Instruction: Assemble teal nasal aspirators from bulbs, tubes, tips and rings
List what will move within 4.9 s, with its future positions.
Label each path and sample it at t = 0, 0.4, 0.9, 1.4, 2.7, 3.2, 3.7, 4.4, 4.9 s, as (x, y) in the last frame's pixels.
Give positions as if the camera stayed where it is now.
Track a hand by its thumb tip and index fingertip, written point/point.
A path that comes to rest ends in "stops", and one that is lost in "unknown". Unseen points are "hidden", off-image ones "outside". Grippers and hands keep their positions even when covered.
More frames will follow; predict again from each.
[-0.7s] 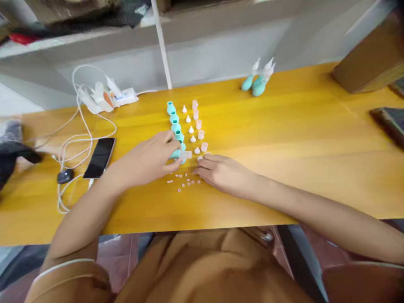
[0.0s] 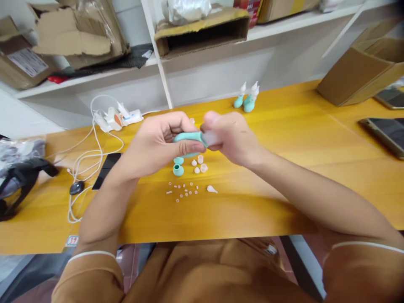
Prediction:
teal bulb: (188, 137) (197, 114) (202, 117) stops
clear tube: (210, 137) (209, 126) (209, 121) (209, 118) stops
clear tube: (253, 97) (253, 97) (253, 97) (253, 97) (253, 97) (253, 97) (253, 97) (253, 97) (237, 99)
white nozzle tip: (211, 189) (211, 189) (211, 189) (211, 189) hidden (232, 103) (218, 113) (216, 118) (216, 118)
left hand: (210, 148)/(190, 144) (200, 117)/(200, 115) (201, 116)/(203, 113) (198, 118)/(202, 114) (172, 99)/(166, 99) (143, 126)/(146, 124) (149, 129)/(151, 127) (149, 129)/(152, 127) (132, 106)/(137, 104)
right hand: (209, 103)/(227, 137) (218, 116)/(231, 125) (208, 122)/(216, 117) (210, 119)/(207, 116) (219, 192)/(217, 203) (234, 105)/(234, 108) (221, 111)/(217, 114) (264, 75)/(252, 73) (254, 88)/(261, 93)

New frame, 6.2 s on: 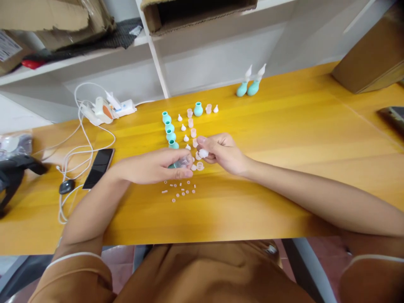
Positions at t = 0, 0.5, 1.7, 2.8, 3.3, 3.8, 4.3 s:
teal bulb: (174, 165) hidden (174, 154) hidden hidden hidden (154, 142)
clear tube: (184, 162) hidden (185, 149) (160, 207) (151, 162) (157, 148) (162, 133)
white nozzle tip: (203, 153) (200, 153) (199, 157) (206, 143) (214, 127) (219, 118) (222, 112)
left hand: (193, 174)/(184, 175) (184, 190)/(175, 194) (201, 159)/(189, 155) (160, 205)/(151, 213) (156, 168)/(145, 176) unknown
right hand: (197, 137)/(216, 156) (195, 140)/(210, 157) (197, 141)/(207, 164) (209, 127)/(218, 148) (242, 67)/(253, 92) (197, 109)/(207, 120) (220, 107)/(228, 113)

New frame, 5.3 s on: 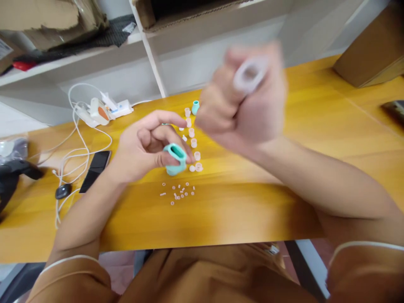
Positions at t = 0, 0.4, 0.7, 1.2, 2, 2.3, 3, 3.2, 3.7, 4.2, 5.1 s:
teal bulb: (175, 157) (196, 110) (199, 113) (198, 115) stops
teal bulb: (252, 85) (252, 85) (252, 85) (252, 85) (252, 85) (252, 85) (251, 85) (265, 72) (166, 143) (169, 167) (173, 194)
clear tube: (251, 75) (220, 101) (214, 106) (208, 111) (209, 114) stops
clear tube: (257, 75) (257, 75) (257, 75) (257, 75) (257, 75) (258, 74) (259, 74) (272, 56) (169, 136) (189, 200) (178, 192)
white nozzle tip: (260, 67) (260, 67) (260, 67) (260, 67) (260, 67) hidden hidden hidden (171, 133) (193, 199) (197, 186)
left hand: (184, 159)/(184, 126) (196, 111)/(200, 106) (197, 112)/(202, 111) (194, 112)/(201, 108) (194, 112)/(202, 109) (180, 94)/(179, 100) (129, 100)/(132, 103) (139, 91)/(140, 98) (190, 142)/(179, 150) (195, 205)/(185, 202) (181, 194)/(176, 195)
right hand: (218, 45)/(234, 95) (203, 110)/(217, 109) (205, 117)/(217, 111) (210, 119)/(215, 114) (212, 117)/(216, 114) (238, 69)/(236, 72) (268, 65)/(263, 63) (282, 43)/(271, 41) (167, 124)/(172, 125) (190, 205)/(203, 207) (198, 189)/(215, 192)

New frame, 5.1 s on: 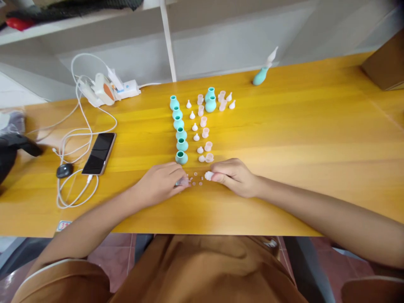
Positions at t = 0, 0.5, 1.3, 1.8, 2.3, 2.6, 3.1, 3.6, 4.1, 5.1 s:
teal bulb: (178, 183) (177, 180) (177, 198) (172, 191) (166, 177) (167, 175) (168, 170) (178, 148) (219, 109) (215, 109)
clear tube: (184, 181) (182, 177) (187, 199) (181, 191) (171, 175) (171, 173) (173, 167) (196, 143) (256, 95) (226, 106)
white nozzle tip: (208, 176) (208, 175) (199, 202) (205, 191) (230, 132) (242, 104) (234, 111) hidden hidden hidden
left hand: (188, 183)/(183, 183) (189, 185)/(181, 179) (201, 210)/(190, 201) (179, 190)/(181, 193) (173, 179)/(169, 181) (176, 179)/(167, 179) (168, 173)/(171, 174) (195, 152)/(190, 125) (246, 125)/(238, 81) (213, 109)/(220, 104)
right hand: (211, 179)/(226, 183) (208, 177)/(225, 181) (205, 210)/(203, 211) (207, 193)/(222, 198) unknown

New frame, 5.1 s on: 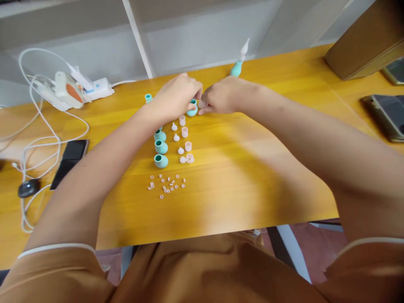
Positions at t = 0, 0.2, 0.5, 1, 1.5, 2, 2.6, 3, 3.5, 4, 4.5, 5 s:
teal bulb: (236, 70) (236, 70) (236, 70) (232, 68) (227, 66) (169, 187) (164, 190) (164, 191) (156, 189) (157, 182) (159, 194) (159, 195)
clear tube: (241, 58) (241, 58) (241, 58) (240, 53) (239, 48) (181, 184) (173, 189) (174, 191) (168, 190) (167, 183) (173, 196) (173, 199)
white nozzle tip: (245, 48) (245, 48) (245, 48) (247, 39) (251, 26) (188, 183) (179, 191) (180, 192) (187, 196) (184, 188) (179, 191) (180, 195)
left hand: (191, 108)/(197, 102) (191, 109)/(194, 104) (189, 110)/(194, 106) (187, 106)/(189, 98) (138, 104)/(143, 106) (172, 190)/(174, 184) (174, 193)/(168, 186) (172, 191)/(171, 191) (165, 191)/(166, 191) (162, 183)/(163, 180) (172, 198)/(173, 193) (172, 199)/(173, 198)

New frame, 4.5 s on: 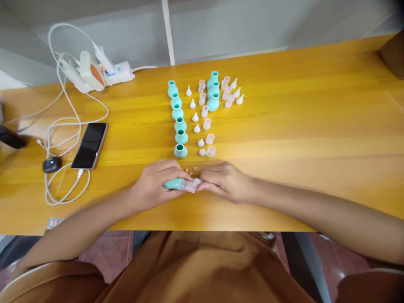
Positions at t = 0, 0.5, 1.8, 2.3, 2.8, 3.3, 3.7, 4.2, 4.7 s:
teal bulb: (174, 183) (173, 185) (172, 176) (176, 155) (242, 86) (226, 84) (215, 105) (217, 112) (215, 111)
clear tube: (189, 187) (188, 189) (182, 176) (198, 146) (230, 107) (270, 58) (228, 100) (229, 106) (230, 109)
white nozzle tip: (197, 183) (197, 186) hidden (246, 107) stops
left hand: (191, 188)/(192, 183) (190, 189)/(191, 188) (176, 175)/(173, 175) (191, 156)/(195, 148) (270, 93)/(254, 68) (231, 87)/(239, 56) (218, 108)/(221, 105) (218, 112)/(220, 109) (140, 62)/(149, 66)

